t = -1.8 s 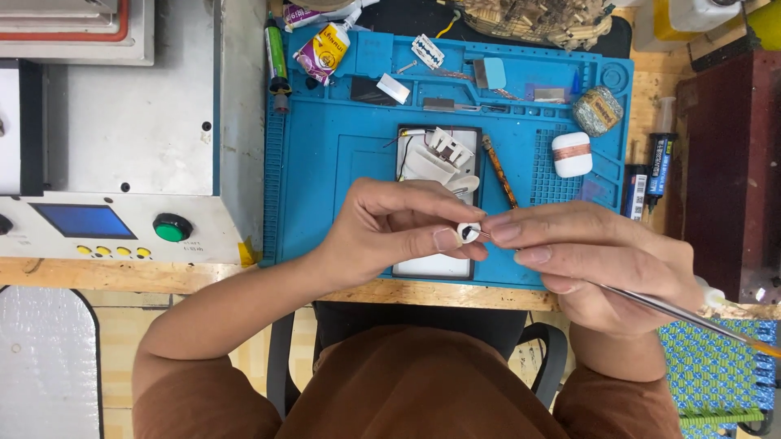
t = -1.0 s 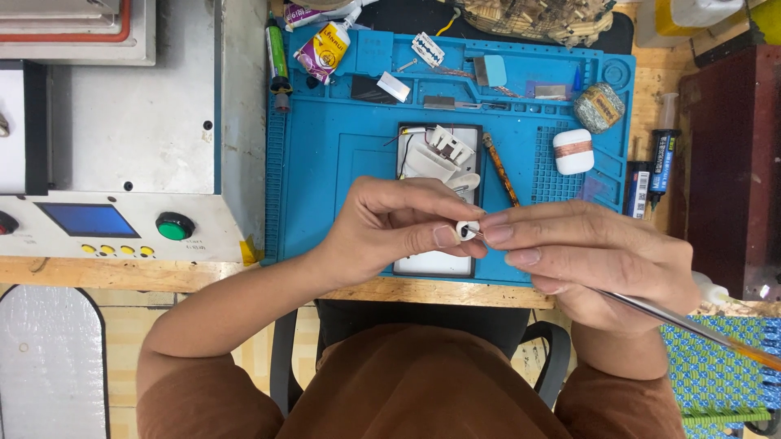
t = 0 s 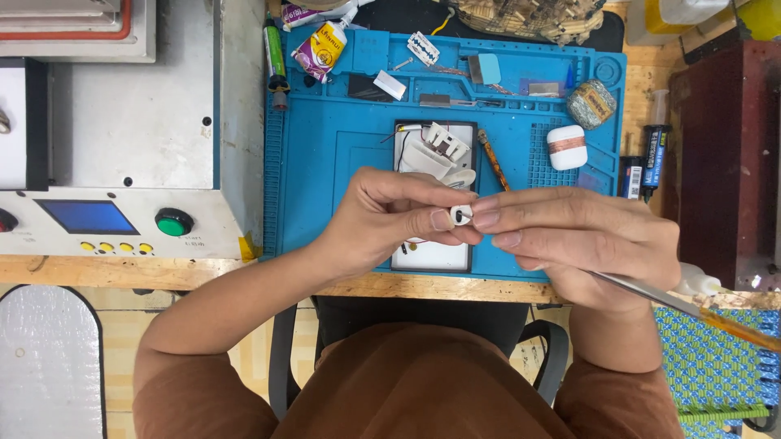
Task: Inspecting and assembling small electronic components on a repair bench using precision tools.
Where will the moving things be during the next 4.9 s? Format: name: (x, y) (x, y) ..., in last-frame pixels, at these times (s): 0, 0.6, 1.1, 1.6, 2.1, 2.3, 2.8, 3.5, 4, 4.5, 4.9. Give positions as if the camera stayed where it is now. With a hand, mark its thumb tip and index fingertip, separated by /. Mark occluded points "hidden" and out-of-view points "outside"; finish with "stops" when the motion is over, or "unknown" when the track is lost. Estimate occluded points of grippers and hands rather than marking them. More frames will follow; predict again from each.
right hand: (515, 262)/(507, 244) (538, 272)/(514, 248) (526, 271)/(510, 247) (498, 257)/(502, 238) (524, 266)/(507, 236) (537, 268)/(512, 235) (509, 253)/(501, 229) (528, 251)/(508, 229) (511, 250)/(503, 231) (532, 269)/(510, 236) (514, 262)/(502, 236)

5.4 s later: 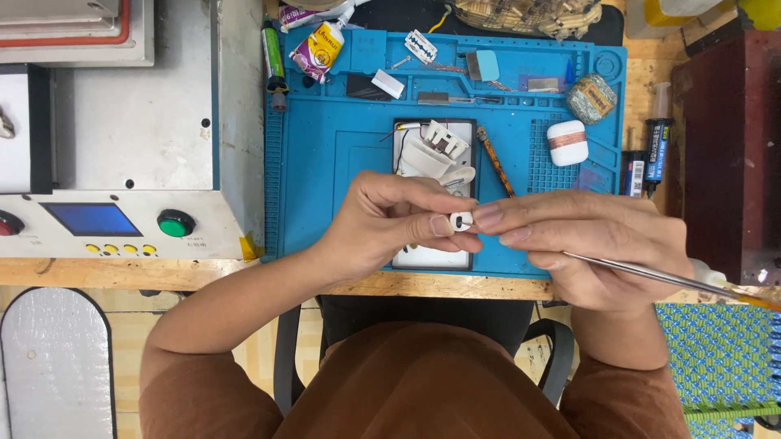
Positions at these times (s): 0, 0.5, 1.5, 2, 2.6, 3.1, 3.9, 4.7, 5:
white earbud shell: (461, 221) (464, 222) (417, 149) (465, 193) (458, 164) (457, 157) (467, 177) (461, 171) (442, 157)
metal precision tool with orange end: (635, 268) (636, 281) (627, 95) hidden hidden hidden hidden hidden hidden
left hand: (447, 226)/(470, 206) (450, 229)/(471, 208) (415, 159)/(424, 134) (463, 200)/(476, 185) (451, 170)/(459, 156) (454, 162)/(452, 147) (474, 185)/(458, 193) (460, 175)/(476, 162) (445, 168)/(448, 153)
right hand: (533, 262)/(508, 234) (517, 258)/(504, 237) (595, 158)/(568, 193) outside (753, 199)/(750, 218) (528, 197)/(545, 190) (494, 200)/(491, 199) (464, 242)/(462, 235) (449, 260)/(449, 255)

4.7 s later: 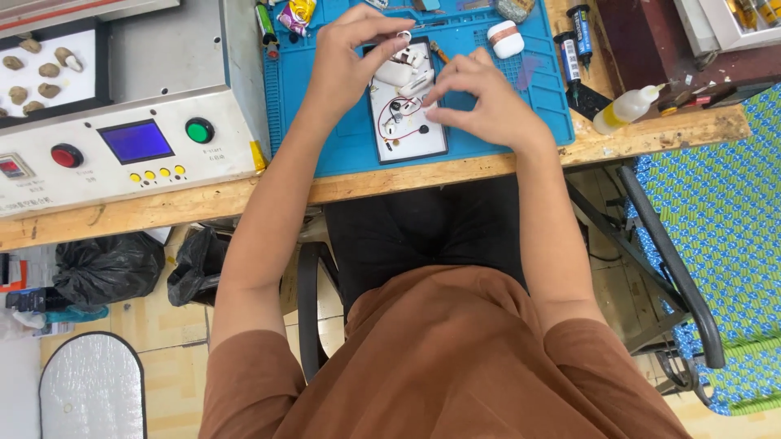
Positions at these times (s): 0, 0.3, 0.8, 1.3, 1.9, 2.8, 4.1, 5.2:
white earbud shell: (404, 37) (389, 32) (377, 26) (387, 39) (383, 38) (453, 242) (444, 237) (440, 240)
small round black speaker driver: (423, 129) (421, 133) (454, 68) (453, 62) (457, 63) (461, 235) hidden (440, 239)
left hand: (405, 41)/(412, 24) (393, 41)/(392, 27) (382, 35)/(389, 11) (393, 50)/(399, 28) (386, 42)/(394, 27) (457, 252)/(454, 226) (442, 245)/(448, 224) (440, 246)/(444, 225)
right hand: (426, 112)/(424, 108) (421, 141)/(421, 137) (456, 68)/(457, 72) (459, 64)/(452, 66) (460, 65)/(458, 62) (467, 234)/(471, 216) (449, 231)/(462, 208) (458, 237)/(459, 223)

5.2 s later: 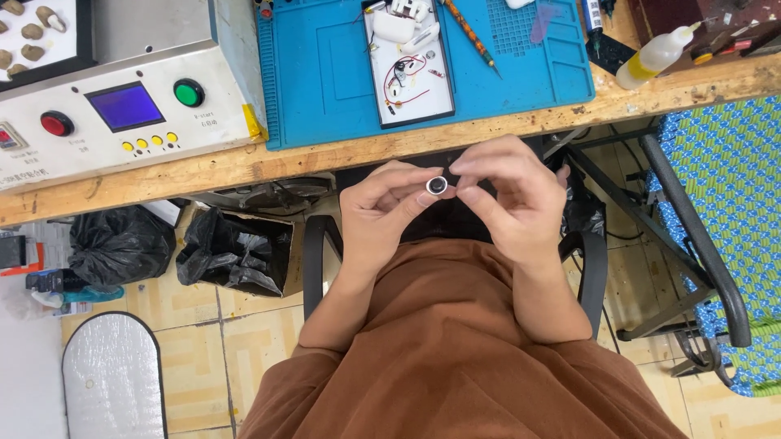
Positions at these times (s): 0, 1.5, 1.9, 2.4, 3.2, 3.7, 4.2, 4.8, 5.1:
white earbud shell: (437, 185) (449, 204) (446, 210) (444, 220) (445, 195) (443, 201) (450, 86) (418, 77) (414, 79)
left hand: (437, 192)/(440, 168) (444, 211)/(439, 192) (433, 208)/(442, 195) (442, 227)/(445, 201) (437, 204)/(432, 180) (434, 206)/(431, 187) (390, 148)/(384, 122) (394, 82)/(392, 70) (397, 87)/(395, 75)
right hand: (456, 180)/(457, 164) (454, 199)/(452, 199) (449, 206)/(449, 203) (447, 212)/(446, 224) (450, 191)/(448, 197) (450, 195)/(445, 198) (451, 86)/(449, 85) (415, 79)/(415, 73) (414, 79)/(420, 66)

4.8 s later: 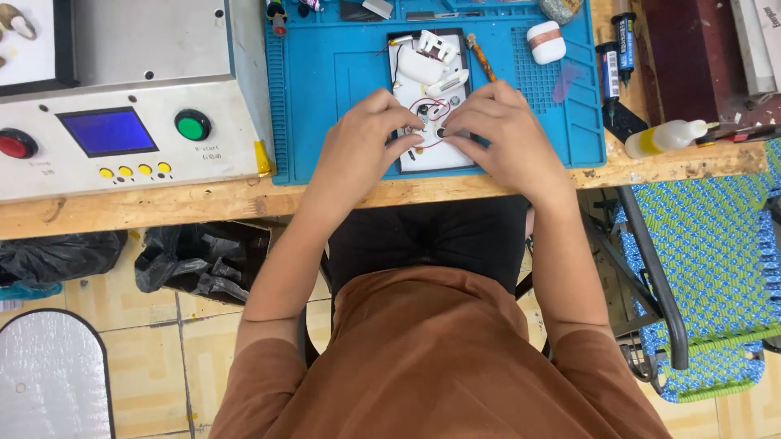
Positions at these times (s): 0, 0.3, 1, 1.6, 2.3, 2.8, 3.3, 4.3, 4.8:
white earbud shell: hidden hidden hidden hidden (420, 133) (422, 126) (426, 107) (426, 122) (424, 120)
left hand: (420, 139)/(418, 126) (420, 141)/(417, 127) (400, 73)/(403, 67) (410, 38)/(391, 45) (425, 138)/(416, 131) (425, 132)/(420, 130) (420, 117)/(427, 101) (433, 129)/(429, 113) (429, 129)/(425, 109)
right hand: (443, 141)/(444, 135) (442, 140)/(450, 129) (452, 86)/(449, 72) (413, 97)/(419, 95) (466, 50)/(458, 48) (438, 74)/(434, 71) (443, 80)/(432, 75) (432, 113)/(421, 105) (439, 100)/(433, 88)

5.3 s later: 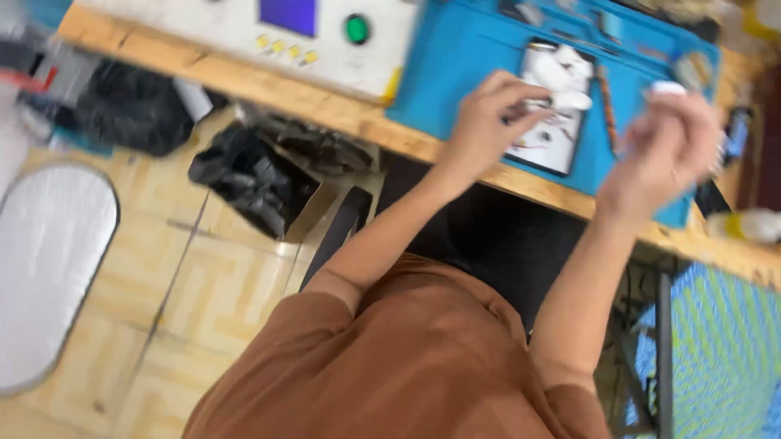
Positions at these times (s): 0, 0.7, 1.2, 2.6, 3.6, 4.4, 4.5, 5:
white earbud shell: hidden hidden (584, 144) (589, 137) (579, 165) (555, 227) (551, 243) (554, 274)
small round black speaker driver: hidden hidden (589, 143) (596, 160) (576, 164) (557, 225) (555, 242) hidden
left hand: (548, 117)/(554, 97) (567, 118)/(576, 98) (580, 145)/(601, 136) (586, 143)/(607, 126) (581, 170)/(597, 161) (556, 242)/(563, 219) (553, 258)/(562, 233) (552, 286)/(568, 259)
right hand: (661, 113)/(642, 112) (550, 161)/(551, 145) (582, 150)/(592, 145) (602, 164)/(601, 151) (583, 164)/(594, 159) (551, 230)/(579, 216) (555, 245)/(573, 236) (567, 282)/(565, 282)

